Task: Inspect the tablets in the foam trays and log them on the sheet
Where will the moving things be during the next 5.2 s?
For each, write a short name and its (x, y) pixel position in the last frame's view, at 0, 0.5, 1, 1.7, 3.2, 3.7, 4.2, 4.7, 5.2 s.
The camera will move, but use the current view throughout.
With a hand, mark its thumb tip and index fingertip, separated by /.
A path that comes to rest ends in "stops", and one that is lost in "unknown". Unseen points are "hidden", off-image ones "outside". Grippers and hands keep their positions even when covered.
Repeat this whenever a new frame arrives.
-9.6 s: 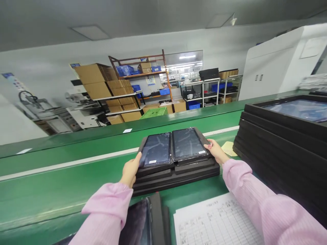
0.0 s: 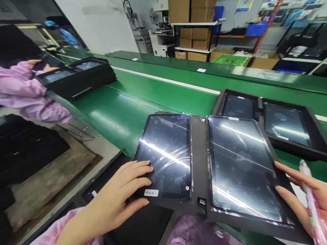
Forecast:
pink pen: (319, 207) (313, 211) (313, 210) (187, 111) (168, 93) (325, 50) (306, 230) outside outside
black foam tray with two tablets: (200, 163) (196, 164) (193, 161) (212, 152) stops
white paper log sheet: (309, 208) (309, 208) (309, 208) (309, 208) (309, 208) (309, 208) (298, 214) (322, 234) (321, 224)
clear protective screen film: (165, 157) (162, 156) (162, 154) (164, 157) (151, 152) (182, 157) (182, 157) hidden hidden
left hand: (143, 195)/(149, 185) (139, 196)/(147, 194) (139, 189)/(146, 190) (156, 178)/(156, 169) (152, 180)/(154, 170) unknown

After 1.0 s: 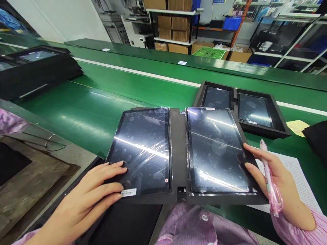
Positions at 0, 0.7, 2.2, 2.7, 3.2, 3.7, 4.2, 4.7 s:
pink pen: (269, 177) (165, 104) (141, 84) (269, 33) (270, 194) outside outside (294, 192)
black foam tray with two tablets: (178, 154) (195, 143) stops
white paper log sheet: (289, 184) (289, 184) (289, 184) (289, 184) (262, 182) (277, 194) (279, 187) (279, 187)
clear protective screen film: (142, 151) (143, 153) (126, 150) (152, 149) (152, 149) hidden hidden hidden
left hand: (114, 190)/(123, 190) (133, 176)/(134, 166) (129, 178)/(131, 167) unknown
right hand: (247, 163)/(248, 147) (167, 103)/(159, 98) (142, 97)/(141, 92) (227, 35)/(232, 56) (258, 187)/(263, 176) (318, 206)/(302, 194) (298, 178)/(293, 178) (262, 180)/(271, 186)

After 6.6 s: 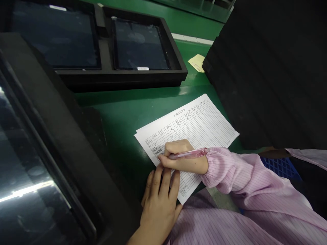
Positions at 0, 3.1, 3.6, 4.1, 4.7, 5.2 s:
pink pen: (185, 154) (186, 142) (185, 143) (183, 144) (198, 138) (191, 146)
right hand: (160, 155)/(173, 160) (165, 145)/(176, 150) unknown

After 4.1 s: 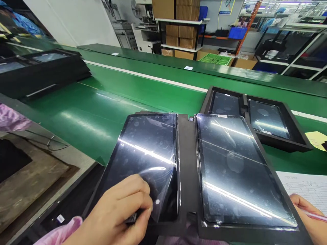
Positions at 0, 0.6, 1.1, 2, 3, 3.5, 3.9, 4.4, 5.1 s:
pink pen: (312, 215) outside (323, 225) (308, 225) (311, 227) (311, 227) (317, 228) stops
clear protective screen film: (146, 163) (154, 162) hidden hidden hidden hidden hidden hidden hidden
left hand: (147, 201)/(148, 214) (155, 221)/(164, 204) outside outside/(281, 233) stops
right hand: (281, 196)/(290, 214) (281, 198)/(287, 210) (284, 206)/(277, 205) (276, 206)/(294, 223) (278, 205)/(299, 224) (277, 205)/(297, 222) (281, 206)/(299, 225) (280, 205)/(301, 224) (283, 206)/(303, 225)

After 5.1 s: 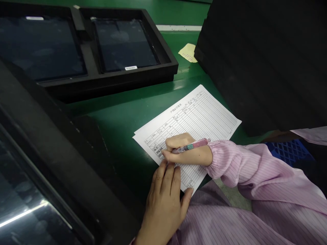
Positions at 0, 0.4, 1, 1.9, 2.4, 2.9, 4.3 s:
pink pen: (188, 147) (189, 146) (229, 114) (202, 129) (203, 130) (203, 131) (181, 150)
white paper log sheet: (186, 134) (186, 134) (186, 141) (185, 149) stops
left hand: (187, 183)/(179, 167) (188, 185)/(178, 168) (187, 188)/(176, 167) (184, 192)/(173, 171) stops
right hand: (165, 150)/(179, 154) (164, 149)/(179, 154) (200, 109)/(202, 119) (179, 136)/(190, 138) (179, 136)/(190, 140) (179, 136)/(190, 139) (114, 145)/(108, 128)

